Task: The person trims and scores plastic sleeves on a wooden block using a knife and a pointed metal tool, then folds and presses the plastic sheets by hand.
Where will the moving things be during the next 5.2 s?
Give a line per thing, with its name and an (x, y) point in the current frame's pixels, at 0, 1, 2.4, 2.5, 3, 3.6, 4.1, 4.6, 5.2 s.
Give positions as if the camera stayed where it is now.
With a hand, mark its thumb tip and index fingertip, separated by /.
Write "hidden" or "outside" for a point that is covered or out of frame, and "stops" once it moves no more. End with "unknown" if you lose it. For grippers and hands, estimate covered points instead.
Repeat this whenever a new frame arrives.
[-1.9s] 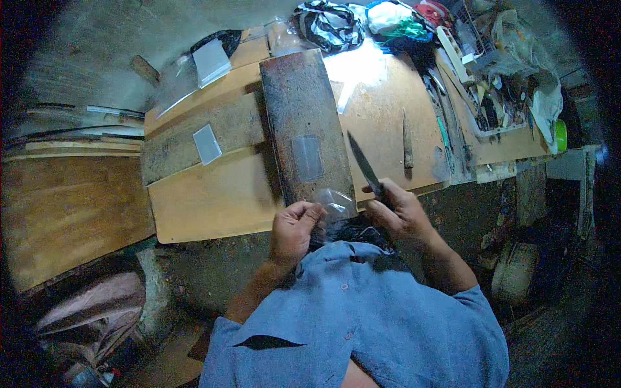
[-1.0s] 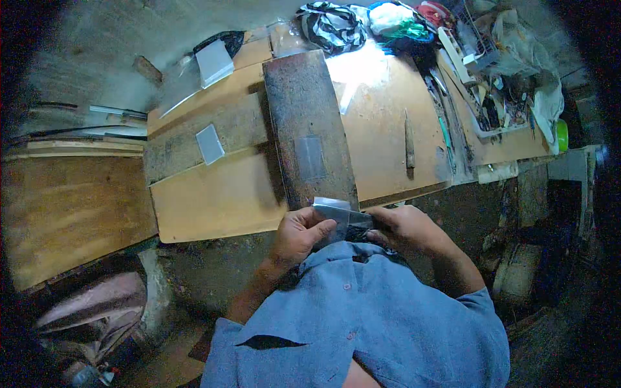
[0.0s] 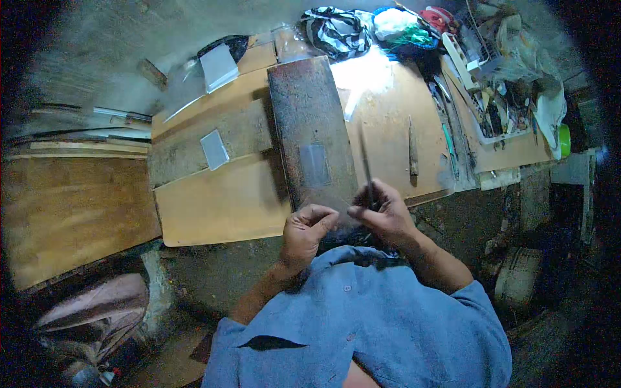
dark-bladed knife: (369, 176) (364, 172) (346, 214) (363, 187) (336, 150) (392, 98) (401, 78) (409, 79) (400, 178)
clear plastic sleeve: (341, 218) (337, 208) (333, 221) (325, 221) (317, 186) (316, 163) stops
clear plastic sleeve: hidden hidden hidden hidden hidden hidden hidden (389, 84) (375, 195)
left hand: (334, 214)/(336, 216) (325, 209)/(327, 213) (333, 234)/(333, 237) (325, 232)/(327, 235) (316, 209)/(315, 198) (300, 215)/(302, 216) (293, 217)/(295, 215) (296, 218)/(298, 215) (333, 204)/(338, 194)
right hand: (351, 212)/(359, 201) (355, 206)/(357, 188) (367, 226)/(365, 206) (376, 208)/(375, 189) (326, 180)/(329, 168) (376, 107)/(386, 109) (382, 82)/(395, 89) (397, 85)/(395, 91) (395, 202)/(392, 201)

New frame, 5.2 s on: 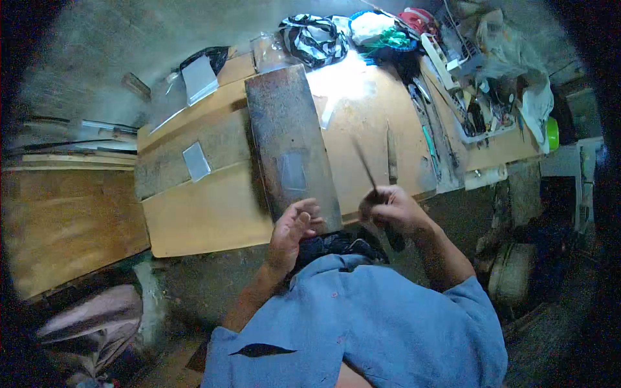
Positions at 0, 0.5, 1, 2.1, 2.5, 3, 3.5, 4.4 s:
dark-bladed knife: (373, 184) (365, 202) (357, 197) (351, 192) (355, 184) (350, 184) (350, 187) (338, 202)
clear plastic sleeve: (347, 203) (325, 222) (325, 230) (312, 229) (308, 219) (310, 222) (308, 222) (314, 229)
left hand: (305, 212)/(311, 203) (302, 222)/(305, 220) (300, 225)/(306, 225) (282, 221)/(290, 221) (282, 225)/(284, 220) (294, 242)/(299, 236) (282, 226)/(290, 219) (305, 228)/(307, 228)
right hand: (368, 208)/(365, 208) (352, 230)/(349, 226) (342, 222)/(343, 223) (333, 217)/(334, 221) (333, 205)/(333, 205) (338, 203)/(333, 203) (329, 216)/(331, 211) (324, 226)/(324, 224)

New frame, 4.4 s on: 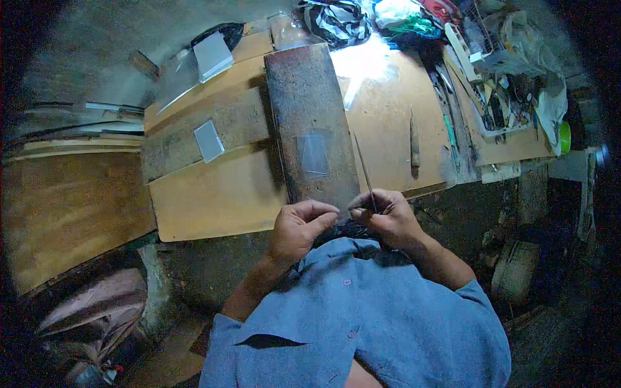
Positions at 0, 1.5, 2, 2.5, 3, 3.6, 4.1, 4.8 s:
dark-bladed knife: (370, 188) (362, 215) (353, 199) (405, 158) (358, 183) (371, 181) (373, 180) (375, 216)
clear plastic sleeve: (343, 215) (327, 200) (338, 196) (329, 211) (335, 221) (340, 218) (336, 200) (319, 201)
left hand: (333, 214)/(335, 215) (310, 188)/(317, 200) (334, 210)/(338, 214) (321, 229)/(322, 234) (321, 210)/(320, 216) (331, 208)/(332, 209) (321, 202)/(327, 212) (302, 196)/(306, 204)
right hand: (355, 213)/(353, 210) (377, 231)/(379, 211) (365, 214)/(366, 194) (407, 172)/(410, 154) (356, 223)/(352, 202) (354, 206)/(355, 201) (365, 205)/(363, 203) (390, 232)/(393, 216)

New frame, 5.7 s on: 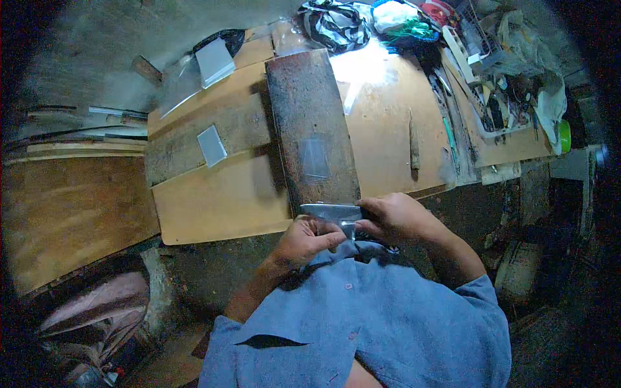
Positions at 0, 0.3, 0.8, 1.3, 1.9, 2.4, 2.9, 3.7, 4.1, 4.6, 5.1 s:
dark-bladed knife: (347, 211) (348, 210) (353, 169) (346, 125) (404, 83) (393, 70) (399, 65) (414, 138) (399, 171) (393, 170) (410, 155)
clear plastic sleeve: (339, 219) (339, 221) (328, 197) (312, 159) stops
clear plastic sleeve: hidden hidden hidden hidden hidden hidden hidden (380, 154) (350, 198) (334, 199) (326, 202)
clear plastic sleeve: hidden hidden hidden hidden hidden hidden hidden hidden hidden (347, 194) (383, 162)
left hand: (342, 236)/(341, 239) (340, 241)/(339, 244) (336, 218)/(336, 218) (311, 214)/(297, 198) (314, 217)/(305, 199) (309, 220)/(302, 205) (310, 221)/(301, 206) (344, 204)/(338, 186) (337, 204)/(342, 207) (315, 196)/(323, 203) (306, 201)/(316, 208)
right hand: (362, 227)/(365, 211) (366, 221)/(369, 205) (341, 193)/(341, 189) (334, 137)/(339, 130) (390, 94)/(401, 93) (380, 78)/(393, 85) (387, 74)/(400, 76) (388, 158)/(390, 144) (373, 196)/(374, 175) (374, 185)/(374, 185) (395, 157)/(397, 157)

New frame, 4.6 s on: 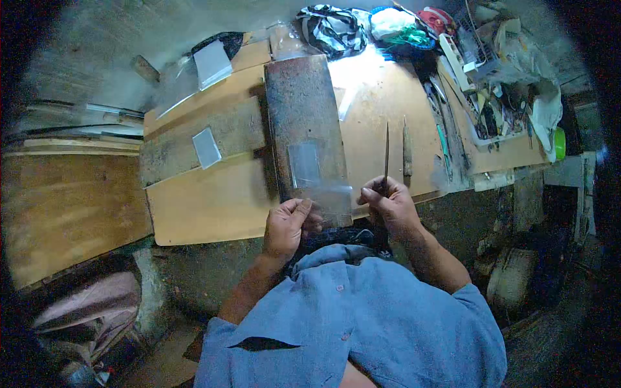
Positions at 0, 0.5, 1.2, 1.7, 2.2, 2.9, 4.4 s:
dark-bladed knife: (385, 177) (403, 162) (371, 181) (369, 175) (384, 178) (401, 178) (366, 224)
clear plastic sleeve: (326, 204) (319, 207) (327, 217) (332, 211) (334, 212) (344, 217) (321, 215)
clear plastic sleeve: (340, 199) (376, 168) stops
left hand: (308, 200)/(316, 208) (298, 205)/(308, 212) (315, 220)/(318, 215) (300, 207)/(312, 201) (311, 209)/(315, 207) (321, 219)/(319, 210) (310, 208)/(314, 214)
right hand: (366, 190)/(366, 190) (388, 163)/(390, 163) (360, 200)/(351, 192) (355, 214)/(350, 191) (357, 212)/(361, 184) (367, 215)/(375, 183) (379, 240)/(378, 221)

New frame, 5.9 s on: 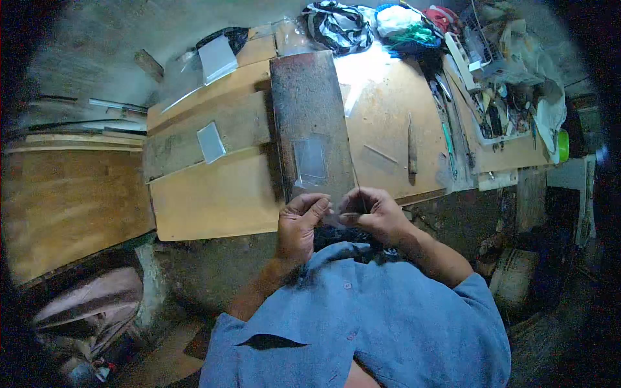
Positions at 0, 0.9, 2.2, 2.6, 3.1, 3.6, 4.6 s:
dark-bladed knife: (360, 192) (371, 199) (349, 200) (352, 169) (353, 126) (391, 146) (372, 181)
clear plastic sleeve: (321, 202) (323, 198) (331, 209) (321, 192) (311, 160) stops
clear plastic sleeve: (379, 162) (379, 162) (379, 162) (379, 162) (378, 160) (378, 159) (347, 211)
left hand: (323, 201)/(326, 199) (308, 199)/(314, 205) (329, 225)/(332, 225) (324, 209)/(326, 208) (303, 207)/(289, 195) (316, 208)/(310, 195) (336, 211)/(339, 208)
right hand: (344, 217)/(344, 210) (373, 216)/(372, 202) (364, 210)/(366, 191) (337, 198)/(336, 184) (345, 140)/(352, 127) (389, 162)/(396, 152) (370, 220)/(358, 203)

